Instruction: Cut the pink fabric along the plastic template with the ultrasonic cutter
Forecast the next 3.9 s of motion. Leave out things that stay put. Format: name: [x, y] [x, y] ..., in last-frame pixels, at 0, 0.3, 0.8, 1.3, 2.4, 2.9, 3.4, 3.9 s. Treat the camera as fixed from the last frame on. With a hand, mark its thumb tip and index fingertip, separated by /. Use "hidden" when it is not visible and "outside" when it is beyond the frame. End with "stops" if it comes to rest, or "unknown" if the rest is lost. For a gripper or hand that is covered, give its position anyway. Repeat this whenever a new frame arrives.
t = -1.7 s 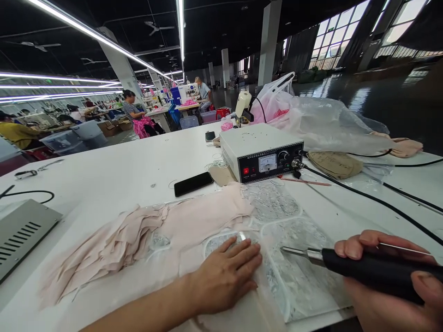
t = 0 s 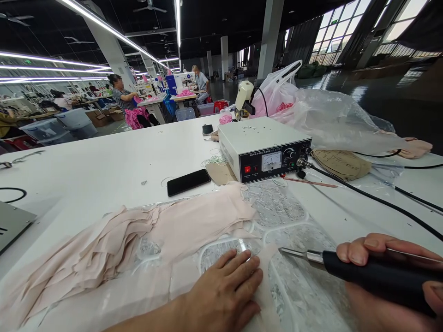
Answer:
black ultrasonic cutter with metal tip: [372, 275] [370, 273] [367, 269] [357, 262] [343, 264] [354, 272] [354, 275] [366, 267]
right hand: [430, 283]/[389, 254] [415, 280]/[391, 259] [407, 275]/[385, 251] [386, 267]/[373, 244] [367, 266]/[355, 248] [409, 275]/[379, 262] [388, 274]/[371, 263] [383, 263]/[375, 248]

